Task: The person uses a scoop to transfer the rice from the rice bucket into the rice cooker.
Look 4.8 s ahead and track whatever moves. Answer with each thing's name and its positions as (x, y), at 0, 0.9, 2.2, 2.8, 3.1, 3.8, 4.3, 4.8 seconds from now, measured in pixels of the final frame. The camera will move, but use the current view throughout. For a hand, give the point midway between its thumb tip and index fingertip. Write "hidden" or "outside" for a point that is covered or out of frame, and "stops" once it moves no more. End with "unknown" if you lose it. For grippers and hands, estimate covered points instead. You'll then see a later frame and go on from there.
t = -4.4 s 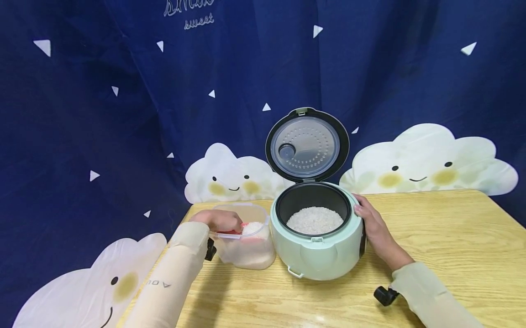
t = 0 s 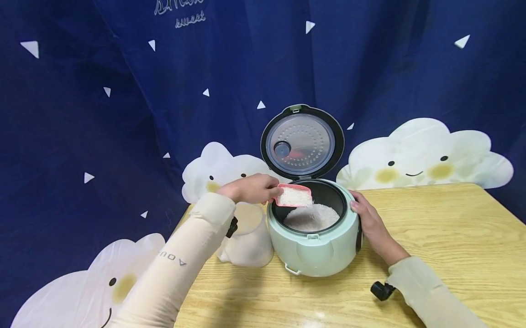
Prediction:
red plastic rice scoop: (291, 196) (293, 192) (290, 187) (270, 186) (252, 187) (229, 215) (227, 223) (226, 225)
left hand: (280, 195) (280, 190) (277, 187) (255, 185) (237, 185) (219, 214) (218, 219) (219, 221)

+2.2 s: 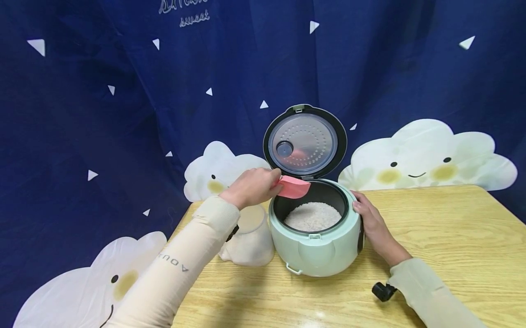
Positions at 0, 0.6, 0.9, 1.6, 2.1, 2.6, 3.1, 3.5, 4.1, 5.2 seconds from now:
red plastic rice scoop: (292, 187) (272, 185) (255, 186) (231, 214) (229, 222) (228, 224) (227, 226) (228, 231) (233, 239) (239, 236)
left hand: (280, 186) (257, 184) (239, 184) (221, 213) (220, 218) (221, 220) (225, 222) (228, 226) (233, 227) (240, 229)

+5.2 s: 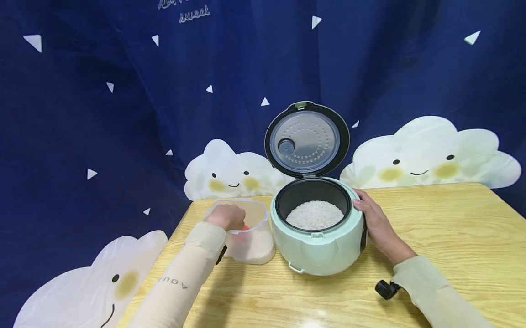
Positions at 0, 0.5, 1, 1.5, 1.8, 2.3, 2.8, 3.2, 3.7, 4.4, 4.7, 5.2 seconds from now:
red plastic rice scoop: (240, 235) (240, 235) (240, 235) (240, 236) (240, 237) (244, 237) (247, 240) (250, 242) (253, 245) (255, 245) stops
left hand: (241, 228) (243, 230) (245, 230) (243, 229) (242, 230) (245, 229) (250, 233) stops

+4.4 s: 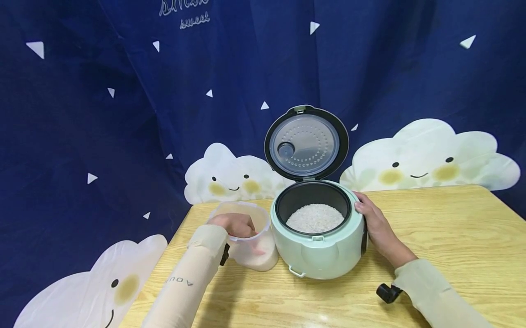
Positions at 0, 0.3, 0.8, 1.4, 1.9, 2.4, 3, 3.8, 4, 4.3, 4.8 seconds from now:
red plastic rice scoop: (256, 249) (257, 250) (259, 251) (260, 249) (259, 245) (260, 246) (260, 245) (256, 238) (255, 236) (251, 230) (251, 231)
left hand: (253, 238) (253, 240) (252, 239) (251, 236) (252, 234) (251, 236) (252, 234) (246, 232) (244, 232) (241, 230) (241, 229)

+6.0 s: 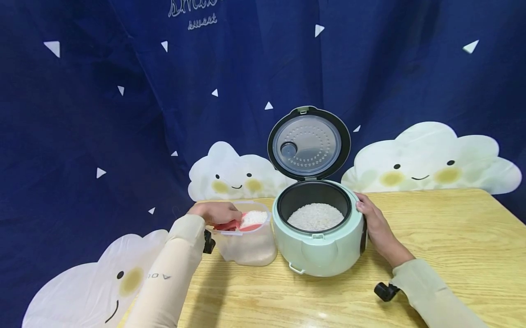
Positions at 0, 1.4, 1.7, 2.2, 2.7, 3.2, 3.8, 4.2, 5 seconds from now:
red plastic rice scoop: (250, 221) (247, 218) (247, 216) (247, 215) (246, 215) (247, 211) (257, 201) (272, 195) (278, 195)
left hand: (240, 225) (237, 223) (237, 222) (236, 221) (235, 220) (236, 215) (246, 205) (257, 200) (264, 197)

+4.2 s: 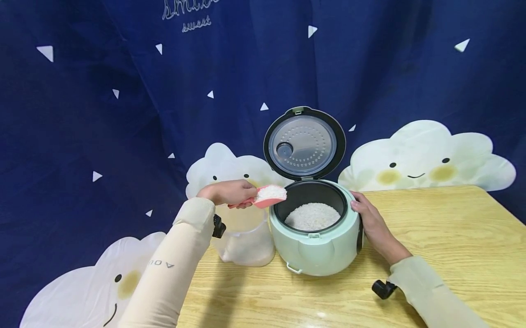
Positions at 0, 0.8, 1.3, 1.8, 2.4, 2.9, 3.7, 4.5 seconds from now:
red plastic rice scoop: (268, 196) (275, 196) (276, 194) (278, 194) (279, 193) (280, 191) (284, 191) (267, 188)
left hand: (253, 201) (260, 198) (262, 195) (264, 193) (267, 191) (269, 188) (272, 188) (252, 186)

